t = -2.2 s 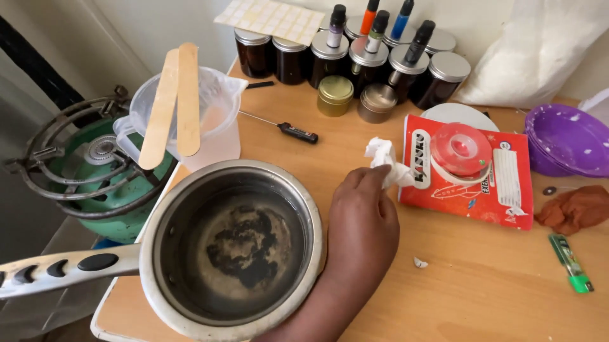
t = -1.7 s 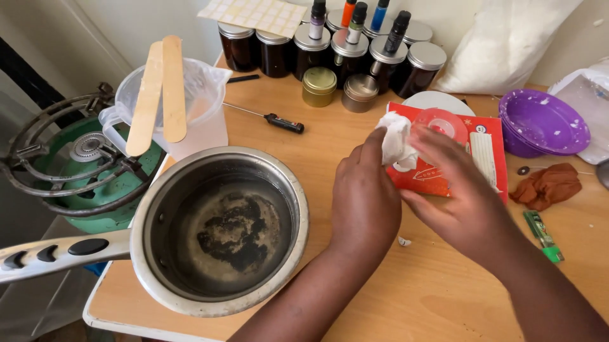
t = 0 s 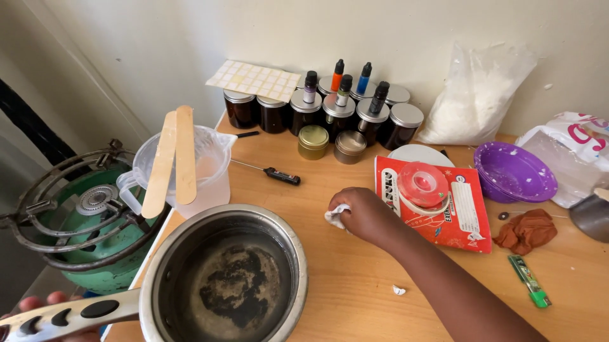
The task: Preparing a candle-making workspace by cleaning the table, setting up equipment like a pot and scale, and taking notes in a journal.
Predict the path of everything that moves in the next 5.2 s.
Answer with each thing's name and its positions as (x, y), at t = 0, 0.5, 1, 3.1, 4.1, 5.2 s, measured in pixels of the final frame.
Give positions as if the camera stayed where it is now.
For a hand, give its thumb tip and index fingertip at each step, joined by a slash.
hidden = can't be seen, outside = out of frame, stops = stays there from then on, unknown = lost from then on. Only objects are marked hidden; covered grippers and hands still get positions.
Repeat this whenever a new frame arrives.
crumpled white tissue: (336, 216) hidden hidden (350, 224) stops
steel saucepan with long handle: (225, 280) (235, 279) (235, 279) (229, 283) (194, 197) (50, 180)
right hand: (344, 214)/(331, 213) (296, 186)/(289, 194) (247, 141)/(241, 148) (287, 243)/(295, 256) (265, 165)/(259, 163) (132, 157)/(130, 145)

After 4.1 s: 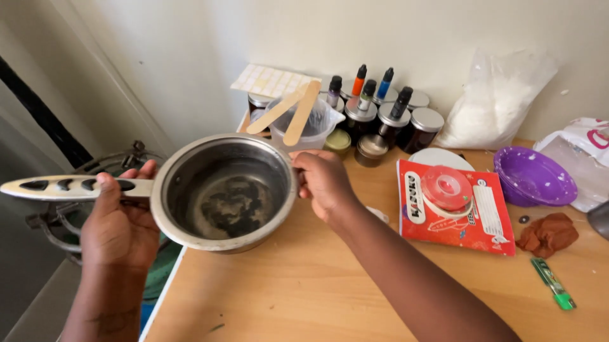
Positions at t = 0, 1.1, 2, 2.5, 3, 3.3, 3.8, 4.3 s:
steel saucepan with long handle: (226, 192) (84, 176) (83, 171) (86, 170) (98, 175) (88, 168) (84, 170) (86, 174)
left hand: (102, 177)/(127, 177) outside outside outside outside outside outside (11, 204)/(13, 211)
right hand: (293, 162)/(286, 160) (162, 154)/(157, 143) (156, 152)/(149, 134) (151, 144)/(147, 129) (155, 142)/(153, 131) (151, 145)/(149, 130) (148, 152)/(146, 135) (202, 217)/(188, 200)

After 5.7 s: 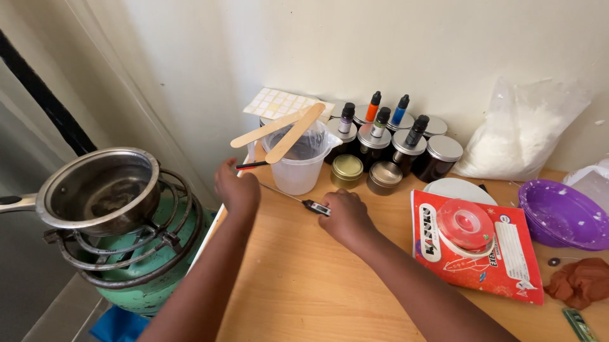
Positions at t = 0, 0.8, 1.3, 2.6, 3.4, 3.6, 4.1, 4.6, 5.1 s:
digital probe thermometer: (315, 207) (418, 216) (479, 204) (458, 261) (440, 263) (438, 262) (437, 262) (435, 263) (426, 249)
black and red probe cover: (251, 165) (255, 202) (320, 216) (322, 243) (301, 251) (302, 254) (304, 257) (303, 256) (308, 241)
left hand: (248, 179)/(235, 161) (224, 223)/(229, 225) (289, 227)/(297, 225) (328, 256)/(333, 248) (335, 257)/(328, 259) (339, 261)/(329, 262) (342, 267)/(330, 262) (343, 265)/(330, 264) (327, 254)/(303, 210)
right hand: (323, 215)/(326, 210) (433, 224)/(424, 212) (501, 199)/(500, 195) (486, 263)/(486, 245) (463, 265)/(461, 245) (461, 261)/(455, 245) (460, 259)/(454, 245) (456, 261)/(451, 243) (448, 245)/(439, 236)

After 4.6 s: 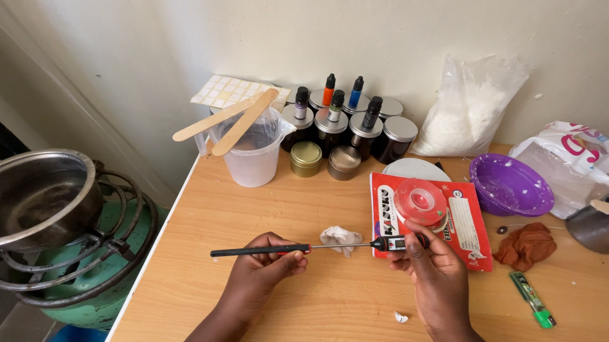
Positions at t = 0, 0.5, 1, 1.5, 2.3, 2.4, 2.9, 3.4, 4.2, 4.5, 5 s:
crumpled white tissue: (340, 239) (340, 239) (340, 239) (340, 239) (340, 239) (340, 239) (340, 239) (340, 239) (340, 239) (340, 239) (373, 246)
digital probe thermometer: (392, 243) (384, 230) (314, 225) (206, 166) (213, 162) stops
black and red probe cover: (260, 250) (267, 234) outside (172, 303) (199, 247) (202, 241) stops
red exercise book: (429, 221) (429, 221) (429, 221) (429, 221) (429, 221) (429, 221) (434, 223) (428, 225) (425, 195) stops
stacked red and white tape rolls: (420, 203) (420, 203) (420, 203) (420, 203) (421, 205) (420, 204) (437, 206) (433, 215) (425, 184) stops
left hand: (300, 256)/(288, 256) (280, 246)/(249, 203) (252, 273)/(255, 271) (181, 208)/(188, 214) (241, 200)/(225, 193) (278, 211)/(268, 199) (402, 259)/(402, 217) (422, 245)/(380, 207) (410, 207)/(373, 176) (361, 235)/(351, 206) (375, 244)/(368, 248)
right hand: (411, 240)/(407, 223) (404, 225)/(395, 217) (383, 227)/(366, 212) (463, 222)/(448, 212) (430, 207)/(436, 188) (414, 223)/(429, 187) (422, 227)/(442, 194) (459, 221)/(473, 207) (499, 187)/(476, 189) (491, 231)/(470, 224) (379, 271)/(374, 236)

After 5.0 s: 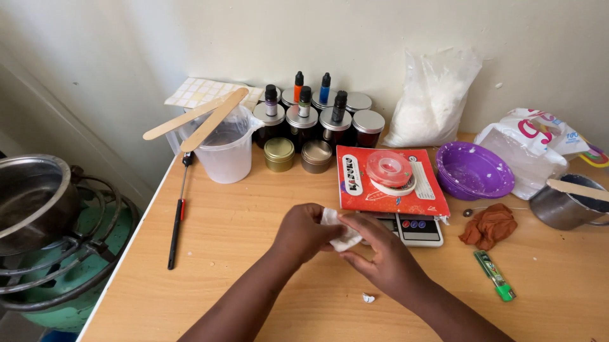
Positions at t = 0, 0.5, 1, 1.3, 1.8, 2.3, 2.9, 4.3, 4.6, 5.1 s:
crumpled white tissue: (340, 231) (364, 247) (292, 191) (265, 211) (285, 194) (263, 243) (177, 204) (226, 300) (307, 215) (246, 275)
digital probe thermometer: (187, 160) (187, 160) (190, 158) (190, 158) (188, 156) (189, 159) (193, 166) (192, 164) (194, 167) (197, 169)
black and red probe cover: (176, 234) (179, 218) (183, 202) (184, 209) (183, 210) (180, 213) (155, 214) (153, 212) (163, 218) (171, 222)
left hand: (342, 228)/(335, 232) (226, 211)/(215, 196) (190, 219)/(188, 219) (188, 224)/(186, 215) (201, 221)/(188, 214) (188, 229)/(181, 221) (153, 229)/(154, 223) (147, 230)/(157, 221) (163, 233)/(167, 233) (172, 237)/(170, 234)
right hand: (346, 254)/(340, 220) (363, 256)/(359, 239) (301, 200)/(296, 201) (277, 223)/(265, 224) (295, 206)/(283, 196) (281, 240)/(267, 242) (185, 236)/(176, 233) (239, 299)/(228, 303) (330, 223)/(305, 222) (273, 289)/(247, 290)

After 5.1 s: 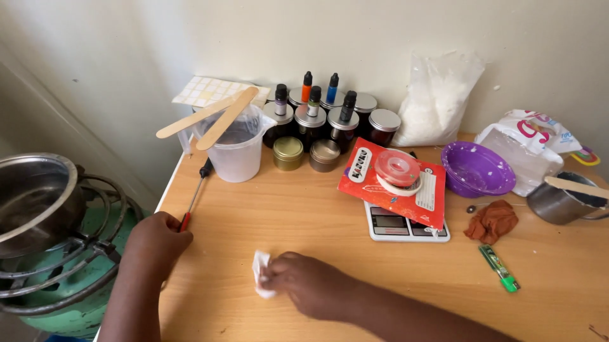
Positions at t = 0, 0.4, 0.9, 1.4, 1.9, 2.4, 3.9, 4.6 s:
crumpled white tissue: (263, 274) (388, 282) (356, 264) (343, 247) (322, 245) (244, 256) outside hidden
black and red probe cover: (185, 222) (186, 223) (177, 253) stops
white printed plastic bag: (526, 146) (526, 146) (526, 146) (526, 146) (526, 146) (526, 146) (526, 146) (506, 149)
left hand: (184, 238)/(181, 235) (187, 237)/(184, 237) (326, 245)/(314, 223) (330, 247)/(324, 248) (285, 222)/(294, 232) (210, 192)/(221, 198) (375, 239)/(353, 218) (368, 244)/(361, 232)
right hand: (289, 287)/(263, 289) (406, 297)/(378, 291) (353, 262)/(345, 253) (348, 229)/(337, 234) (312, 241)/(311, 244) (248, 249)/(245, 250) outside (521, 163)/(505, 165)

